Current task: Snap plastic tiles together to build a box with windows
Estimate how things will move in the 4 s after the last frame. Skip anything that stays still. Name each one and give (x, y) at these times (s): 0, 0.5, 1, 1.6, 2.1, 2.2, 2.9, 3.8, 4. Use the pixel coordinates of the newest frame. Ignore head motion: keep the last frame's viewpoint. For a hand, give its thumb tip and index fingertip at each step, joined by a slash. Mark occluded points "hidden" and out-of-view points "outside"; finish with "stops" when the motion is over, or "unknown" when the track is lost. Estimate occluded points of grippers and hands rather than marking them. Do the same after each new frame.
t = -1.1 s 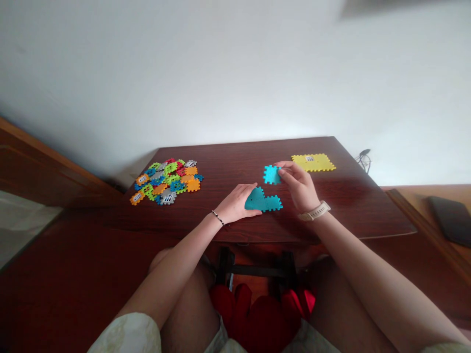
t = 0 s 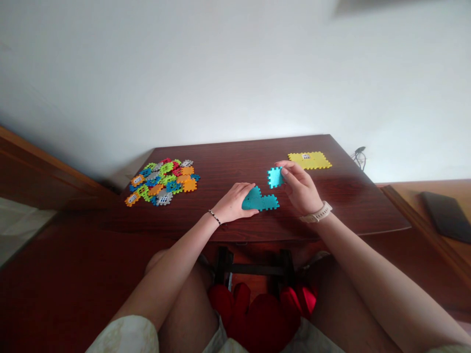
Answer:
teal square tile: (275, 177) (276, 180) (270, 185) (268, 190) stops
right hand: (281, 170)/(277, 167) (278, 171)/(271, 168) (268, 186)/(267, 177) (267, 191)/(263, 183) (267, 191)/(261, 185) stops

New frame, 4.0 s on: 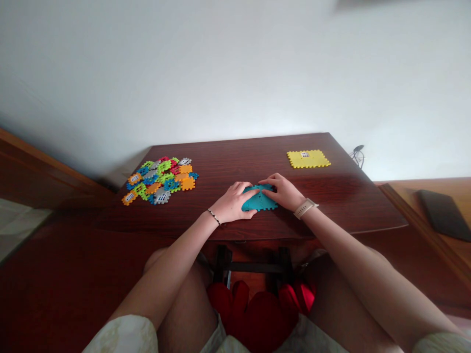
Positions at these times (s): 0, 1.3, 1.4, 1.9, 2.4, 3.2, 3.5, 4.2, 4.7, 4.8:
yellow tile panel with window: (308, 159) (308, 159) (308, 159) (308, 159) (308, 159) (308, 159) (309, 158) (303, 166) (299, 171) (299, 171)
left hand: (254, 212)/(261, 192) (254, 211)/(261, 192) (254, 211)/(261, 192) (254, 211)/(260, 193) (254, 210)/(260, 192) (255, 213)/(260, 192) (262, 215)/(262, 185) (266, 210)/(266, 185) stops
right hand: (263, 190)/(258, 184) (261, 191)/(256, 185) (261, 191)/(256, 184) (260, 192)/(257, 184) (267, 191)/(265, 177) (278, 185)/(272, 175) (291, 173)/(291, 160) (282, 178)/(285, 170) (291, 170)/(300, 154) (290, 173)/(300, 156)

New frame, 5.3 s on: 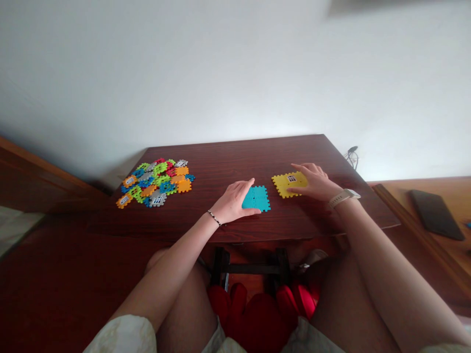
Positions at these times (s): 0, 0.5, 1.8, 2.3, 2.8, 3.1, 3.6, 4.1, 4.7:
teal panel of joined tiles: (249, 200) (247, 200) (237, 205) (237, 206) hidden hidden hidden hidden (259, 201)
yellow tile panel with window: (294, 183) (297, 191) (254, 195) (253, 195) (254, 196) (254, 195) (254, 195) (255, 196) (259, 193)
left hand: (260, 213)/(257, 179) (240, 216)/(241, 183) (247, 214)/(242, 177) (244, 212)/(242, 178) (240, 213)/(242, 180) (241, 212)/(243, 181) (240, 213)/(242, 182) (238, 213)/(240, 182) (242, 209)/(244, 180)
right hand: (287, 189)/(290, 165) (291, 205)/(282, 177) (249, 211)/(240, 180) (257, 210)/(248, 181) (264, 209)/(254, 181) (265, 209)/(255, 183) (265, 209)/(256, 180) (266, 209)/(256, 179) (276, 186)/(274, 171)

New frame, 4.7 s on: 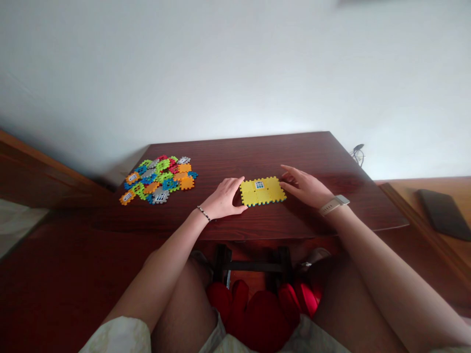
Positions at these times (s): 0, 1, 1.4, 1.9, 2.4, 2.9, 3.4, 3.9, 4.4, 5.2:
teal panel of joined tiles: (263, 199) (285, 183) (304, 174) (316, 166) stops
yellow tile panel with window: (263, 191) (283, 177) (302, 167) (315, 159) stops
left hand: (245, 207)/(247, 178) (265, 191)/(266, 165) (284, 179)/(285, 158) (297, 172)/(296, 151) (299, 169)/(297, 148) (290, 177)/(288, 152) (254, 202)/(253, 181) (246, 208)/(245, 191) (245, 207)/(244, 192) (185, 178)/(176, 170)
right hand: (280, 184)/(279, 169) (274, 218)/(276, 219) (274, 219)/(275, 219) (273, 221)/(274, 218) (273, 223)/(273, 218) (272, 218)/(270, 214) (270, 199)/(264, 191) (268, 196)/(266, 184) stops

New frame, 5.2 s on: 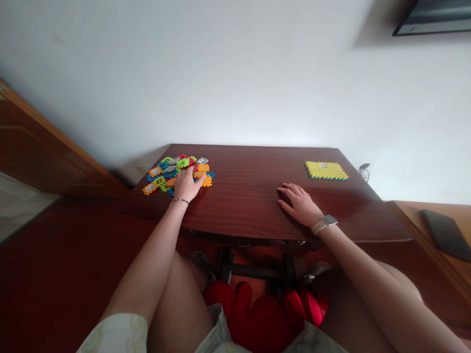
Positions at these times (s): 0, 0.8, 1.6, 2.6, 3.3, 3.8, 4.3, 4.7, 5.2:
orange square tile: (199, 175) (217, 172) (261, 185) (259, 183) (266, 179) (261, 180) (261, 179) (260, 178) (266, 177)
orange square tile: (207, 181) (207, 181) (207, 181) (207, 181) (207, 181) (208, 183) (225, 183) (233, 183) (245, 182)
left hand: (203, 177)/(195, 169) (220, 178)/(212, 160) (266, 194)/(262, 167) (261, 193)/(259, 167) (214, 185)/(210, 173) (212, 185)/(210, 174) (230, 186)/(223, 173) (242, 182)/(237, 174) (249, 185)/(247, 171)
right hand: (280, 201)/(277, 190) (279, 200)/(276, 189) (270, 188)/(270, 184) (265, 185)/(264, 181) (273, 180)/(270, 177) (268, 180)/(266, 177) stops

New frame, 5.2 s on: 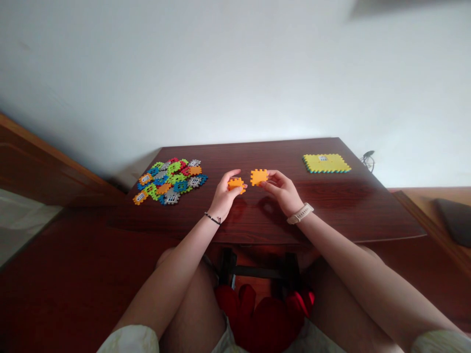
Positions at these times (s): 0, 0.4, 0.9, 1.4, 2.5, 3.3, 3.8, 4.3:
orange square tile: (259, 177) (263, 175) (269, 174) (266, 178) (269, 175) stops
orange square tile: (237, 184) (244, 178) (253, 178) (256, 178) (259, 177) (260, 178) stops
left hand: (243, 187)/(240, 171) (248, 181)/(242, 169) (253, 179)/(248, 167) (256, 180)/(255, 169) (258, 186)/(255, 169) stops
right hand: (260, 183)/(263, 177) (264, 181)/(268, 177) (270, 180)/(273, 175) (267, 183)/(269, 179) (270, 179)/(271, 173) stops

